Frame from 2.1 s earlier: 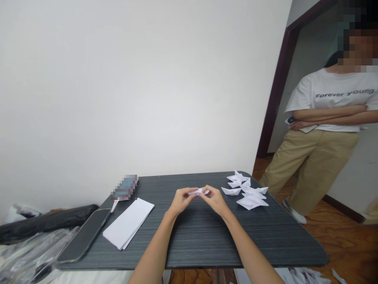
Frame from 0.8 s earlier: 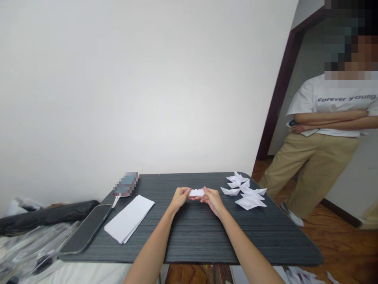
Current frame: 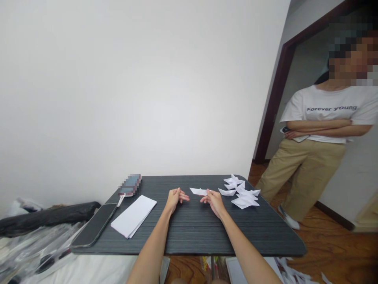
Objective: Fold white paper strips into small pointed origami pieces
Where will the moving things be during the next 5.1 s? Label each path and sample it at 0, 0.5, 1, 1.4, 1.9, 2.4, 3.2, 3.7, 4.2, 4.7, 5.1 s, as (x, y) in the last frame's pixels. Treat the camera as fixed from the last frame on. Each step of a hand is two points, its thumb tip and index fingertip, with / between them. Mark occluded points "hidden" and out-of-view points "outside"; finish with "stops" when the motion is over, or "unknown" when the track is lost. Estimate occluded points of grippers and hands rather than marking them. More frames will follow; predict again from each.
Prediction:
white origami paper boat: (198, 192) (195, 199) (226, 194) (230, 199) stops
white paper strip: (134, 215) (134, 215) (134, 215) (134, 215) (133, 215) (135, 216) (189, 190) (189, 183) (192, 183) (194, 187) (197, 195)
left hand: (184, 188)/(187, 194) (187, 197)/(191, 204) (178, 199)/(181, 200) (172, 199)/(175, 198) (150, 211)/(147, 200) (154, 209)/(148, 208) (184, 186)/(185, 188) (182, 182)/(183, 183) (183, 183)/(186, 185) (186, 185)/(186, 185) (193, 191)/(193, 188)
right hand: (205, 190)/(201, 195) (201, 201)/(196, 199) (231, 201)/(229, 195) (233, 204)/(239, 191) (210, 204)/(206, 193) (211, 203)/(206, 193) (213, 187)/(202, 192) (198, 186)/(198, 187) (198, 187)/(198, 188) (199, 186)/(198, 186) (201, 184)/(201, 184)

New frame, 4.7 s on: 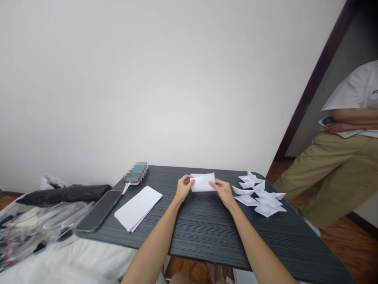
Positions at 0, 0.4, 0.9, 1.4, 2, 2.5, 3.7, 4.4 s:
white paper strip: (203, 182) (208, 191) (204, 198) (204, 200) (207, 192) (205, 189) (206, 194) (204, 179)
left hand: (195, 180)/(195, 180) (202, 188)/(203, 184) (203, 185)/(204, 184) (202, 184)/(202, 188) (198, 180)/(198, 186) (194, 177)/(195, 183) (202, 184)/(203, 187) (195, 179)/(197, 178)
right hand: (210, 183)/(208, 182) (213, 181)/(212, 180) (206, 187)/(206, 183) (206, 186)/(205, 183) (211, 182)/(208, 184) (209, 182)/(206, 187) (209, 186)/(205, 188) (229, 175)/(225, 178)

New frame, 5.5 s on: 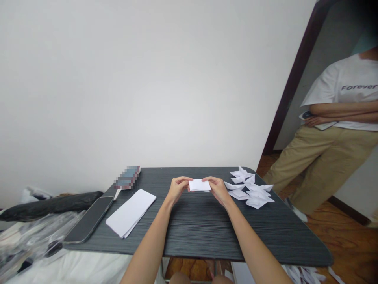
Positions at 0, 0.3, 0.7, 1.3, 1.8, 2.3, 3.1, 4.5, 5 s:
white paper strip: (200, 185) (200, 186) (200, 187) (201, 188) (200, 195) (201, 194) (199, 193) (200, 185) (201, 185)
left hand: (190, 182)/(193, 181) (192, 181)/(195, 180) (193, 182)/(194, 184) (194, 184)/(193, 185) (198, 189)/(199, 189) (197, 186)/(197, 187) (194, 180)/(194, 187) (193, 181)/(196, 178) (196, 187)/(198, 185)
right hand: (206, 182)/(203, 181) (206, 181)/(203, 181) (207, 183)/(202, 182) (208, 182)/(204, 183) (198, 187)/(196, 188) (199, 185)/(197, 187) (199, 185)/(197, 186) (203, 181)/(202, 181) (205, 181)/(202, 182)

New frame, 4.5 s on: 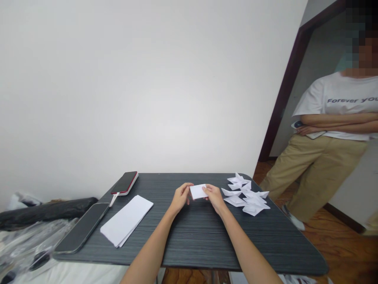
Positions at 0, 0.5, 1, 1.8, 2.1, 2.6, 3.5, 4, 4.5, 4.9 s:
left hand: (191, 187)/(194, 185) (194, 193)/(196, 192) (194, 191)/(195, 188) (189, 191)/(190, 184) (129, 177)/(129, 173) (109, 181)/(116, 178) (191, 186)/(194, 184) (191, 192)/(192, 192) (193, 189)/(193, 191) (192, 187)/(192, 189)
right hand: (201, 188)/(200, 187) (203, 188)/(200, 188) (202, 188)/(201, 188) (198, 193)/(202, 189) (197, 193)/(199, 187) (196, 191)/(198, 185) (196, 191)/(199, 183) (195, 189)/(196, 182) (196, 188)/(198, 179) (198, 189)/(200, 176)

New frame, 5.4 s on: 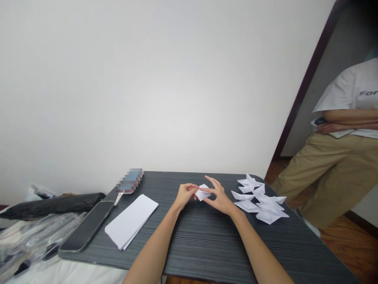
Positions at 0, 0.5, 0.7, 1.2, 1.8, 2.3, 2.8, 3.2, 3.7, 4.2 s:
white paper strip: (203, 192) (205, 193) (206, 196) (205, 196) (206, 200) (206, 201) (205, 201) (205, 194) (204, 195) (203, 196)
left hand: (199, 189)/(200, 189) (201, 188)/(202, 193) (200, 190)/(201, 197) (197, 189)/(201, 188) (199, 192)/(202, 197) (202, 195)/(204, 199) (201, 193)/(204, 199) (199, 189)/(202, 188) (198, 189)/(201, 188) (199, 189)/(199, 190)
right hand: (206, 198)/(201, 190) (206, 192)/(201, 193) (205, 193)/(204, 198) (206, 194)/(200, 189) (207, 197)/(202, 197) (208, 197)/(202, 197) (206, 194)/(204, 197) (207, 191)/(204, 189) (205, 194)/(202, 190) (204, 195)/(202, 193)

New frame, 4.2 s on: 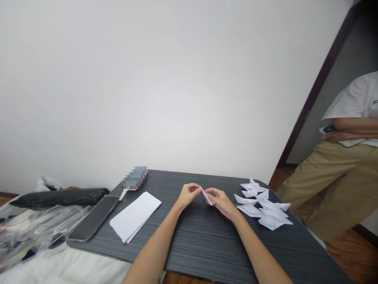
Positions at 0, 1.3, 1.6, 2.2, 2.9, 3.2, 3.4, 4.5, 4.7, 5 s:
left hand: (202, 189)/(203, 190) (202, 196)/(204, 191) (210, 209)/(213, 200) (207, 199)/(210, 199) (198, 195)/(202, 193) (200, 197)/(206, 199) (203, 201)/(208, 201) (199, 195)/(201, 195) (199, 197)/(202, 199) (202, 197)/(201, 202)
right hand: (208, 195)/(205, 193) (206, 198)/(207, 193) (210, 197)/(209, 198) (209, 202)/(205, 198) (212, 197)/(209, 194) (212, 198)/(206, 198) (212, 201)/(206, 200) (213, 196)/(210, 196) (213, 198)/(209, 197) (210, 197)/(209, 201)

